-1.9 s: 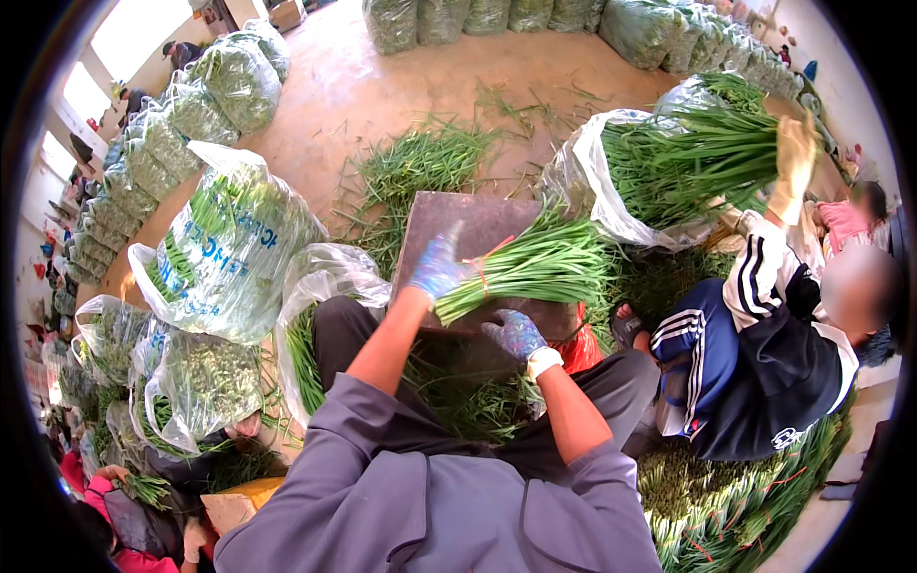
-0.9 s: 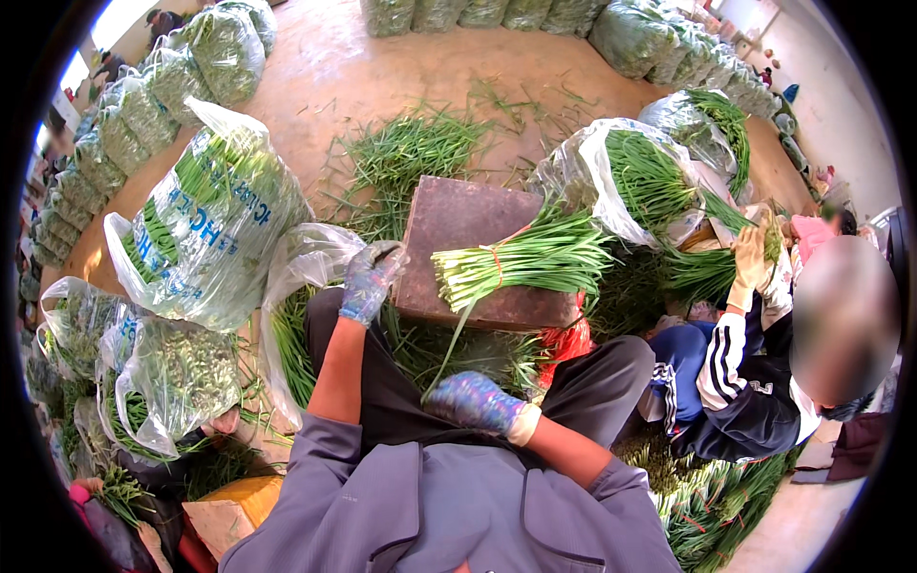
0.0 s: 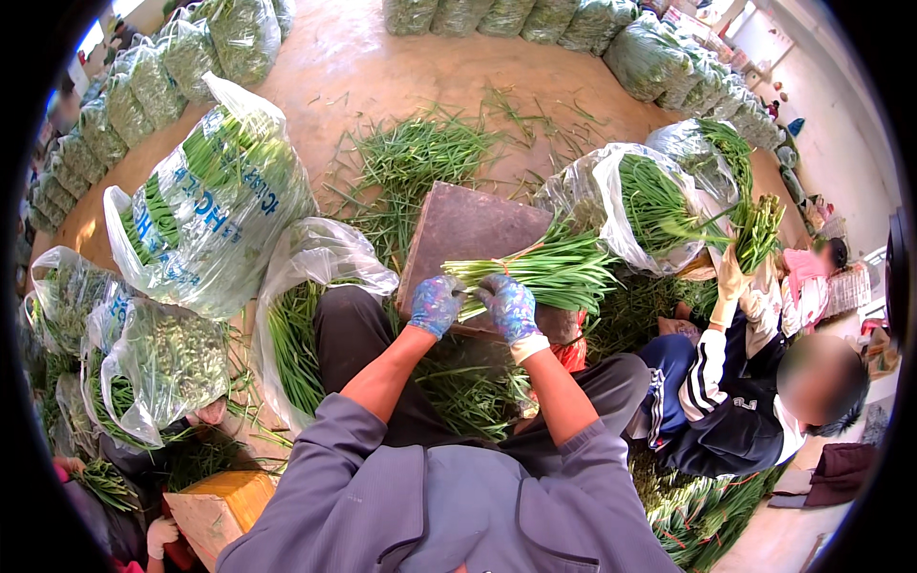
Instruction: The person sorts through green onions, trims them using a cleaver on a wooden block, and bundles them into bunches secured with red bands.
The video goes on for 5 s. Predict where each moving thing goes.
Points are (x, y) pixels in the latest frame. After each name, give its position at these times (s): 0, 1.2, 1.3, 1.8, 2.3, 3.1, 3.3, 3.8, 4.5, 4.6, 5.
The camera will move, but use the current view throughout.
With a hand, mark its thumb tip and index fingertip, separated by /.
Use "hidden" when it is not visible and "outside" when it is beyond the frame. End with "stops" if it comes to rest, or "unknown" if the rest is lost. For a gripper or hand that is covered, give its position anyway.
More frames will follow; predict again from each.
green onion bundle with red band: (536, 271) (532, 270) (532, 270) (532, 270) (532, 270) (536, 268) (540, 268) (539, 269) (525, 249) (498, 247) (473, 248)
left hand: (463, 295)/(462, 287) (457, 295)/(455, 287) (453, 293)/(454, 284) (414, 235)/(407, 223) (460, 248)/(447, 229) (469, 299)/(472, 293) (468, 299)/(471, 293) (495, 300)/(490, 261) (478, 288)/(469, 274) (481, 292)/(477, 284) (468, 280)/(465, 259)
right hand: (477, 293)/(484, 284) (515, 394)/(508, 391) (503, 395)/(500, 388) (473, 339)/(476, 330) (508, 304)/(507, 302) (497, 252)/(493, 249) (503, 253)/(502, 250) (499, 247)/(492, 254) (516, 275)/(515, 271) (520, 285)/(518, 284) (485, 307)/(503, 268)

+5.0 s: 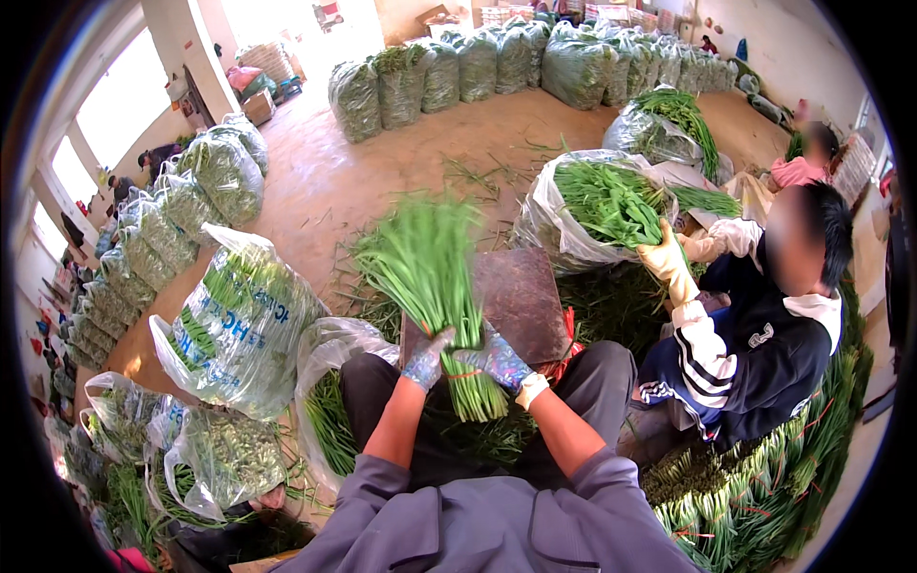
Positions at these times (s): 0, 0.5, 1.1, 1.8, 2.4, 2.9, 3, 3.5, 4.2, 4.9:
green onion bundle with red band: (443, 304) (416, 308) (414, 278) (717, 540) hidden hidden hidden hidden hidden hidden
loose bunch of green onions: hidden hidden hidden hidden hidden (367, 431) (367, 431) (367, 431) (376, 430) (343, 431)
left hand: (444, 331)/(440, 315) (412, 322)/(431, 314) (405, 319)/(417, 309) (683, 396)/(702, 329) (428, 313)/(420, 283) (342, 455)/(333, 456) (342, 440)/(329, 445) (338, 426)/(323, 428) (371, 413)/(341, 400) (331, 424)/(313, 412)
right hand: (456, 348)/(468, 311) (452, 361)/(459, 347) (422, 367)/(461, 287) (720, 552)/(718, 536) (673, 519)/(665, 517) (558, 383)/(554, 370) (530, 386)/(528, 371) (495, 398)/(502, 386) (452, 400)/(450, 387) (336, 422)/(327, 380)

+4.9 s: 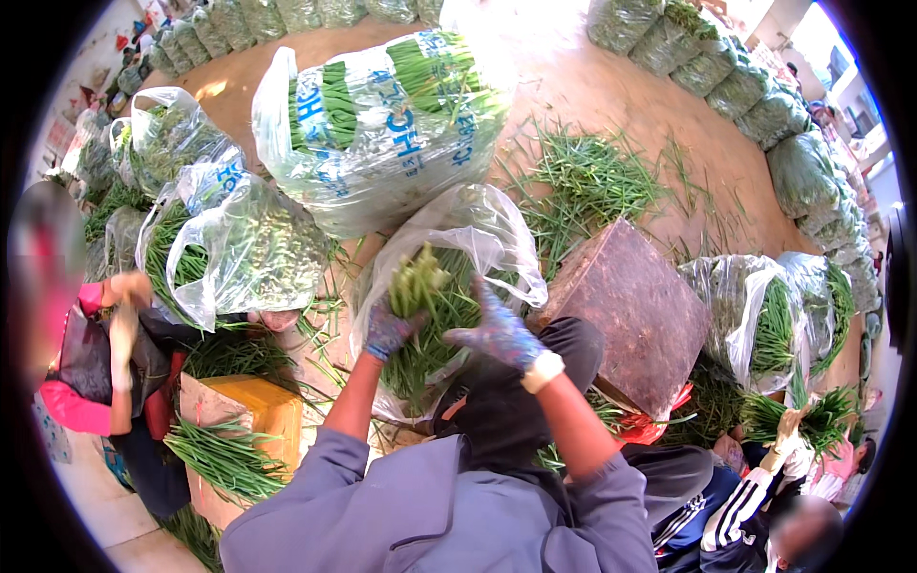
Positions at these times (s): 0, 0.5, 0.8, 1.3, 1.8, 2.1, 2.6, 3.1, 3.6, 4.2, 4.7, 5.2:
loose bunch of green onions: (415, 308) (547, 281) (607, 259) (562, 253) (567, 250) (564, 246) (528, 215) (546, 226) (522, 216) (522, 228) (535, 258) (537, 264)
left hand: (432, 315)/(416, 284) (473, 361)/(454, 315) (596, 295)/(631, 300) (570, 230)/(589, 230) (599, 254)/(621, 229) (596, 248)/(613, 227) (555, 195)/(575, 179) (578, 211)/(599, 186) (526, 191)/(558, 163) (537, 200)/(563, 179) (555, 225)/(584, 208) (545, 235)/(582, 213)
right hand: (453, 331)/(477, 278) (635, 267)/(641, 249) (701, 296)/(710, 279) (717, 399)/(688, 412) (631, 387)/(640, 347) (626, 405)/(646, 376) (587, 428)/(594, 410) (629, 398)/(617, 382) (712, 415)/(699, 411) (612, 395)/(608, 375) (648, 399)/(663, 377) (660, 438)/(658, 432)

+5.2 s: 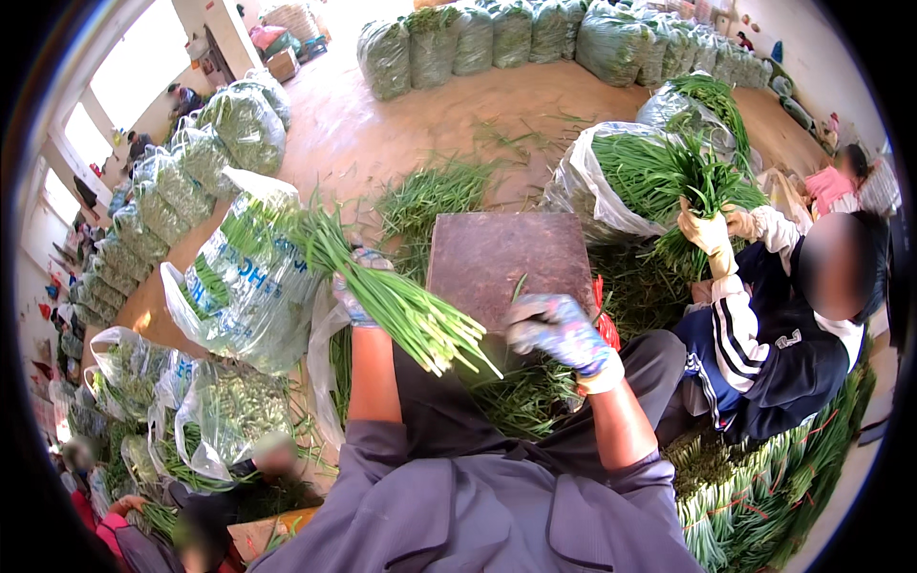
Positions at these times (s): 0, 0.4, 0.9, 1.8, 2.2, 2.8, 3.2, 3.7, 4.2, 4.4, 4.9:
loose bunch of green onions: (387, 292) (389, 285) (384, 286) (390, 269) (401, 272) (427, 244) (386, 245) (410, 250) (403, 250) (396, 269) (398, 299)
left hand: (337, 270)/(354, 239) (352, 265)/(360, 245) (343, 274)/(350, 244) (335, 263)/(346, 245) (361, 252)/(368, 239) (381, 235)/(396, 220) (334, 245)/(348, 227) (356, 246)/(373, 229) (334, 246)/(348, 229) (344, 251)/(359, 235) (351, 274)/(364, 254)
right hand: (510, 333)/(505, 331) (479, 334)/(474, 325) (502, 330)/(505, 308) (507, 293)/(512, 274) (501, 280)/(503, 277) (466, 293)/(456, 293) (503, 360)/(504, 349) (486, 300)/(472, 286) (527, 330)/(521, 309) (517, 304)/(499, 299) (674, 230)/(649, 211)

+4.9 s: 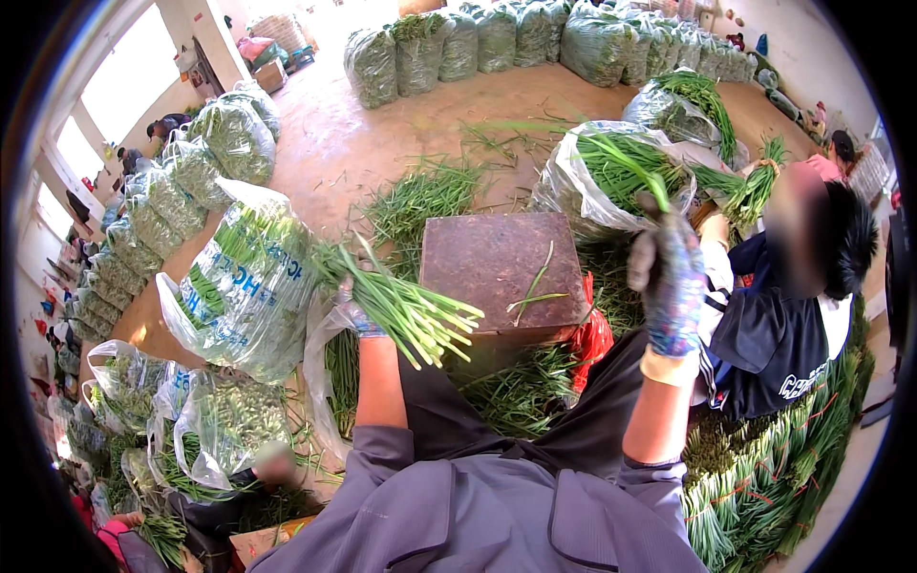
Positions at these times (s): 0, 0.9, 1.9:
single green onion stalk: (625, 162) (440, 268) hidden
left hand: (343, 278)/(355, 258) (382, 278)/(386, 255) (346, 278)/(348, 255)
right hand: (657, 217)/(632, 201) (462, 308)/(457, 300) (489, 335)/(471, 328)

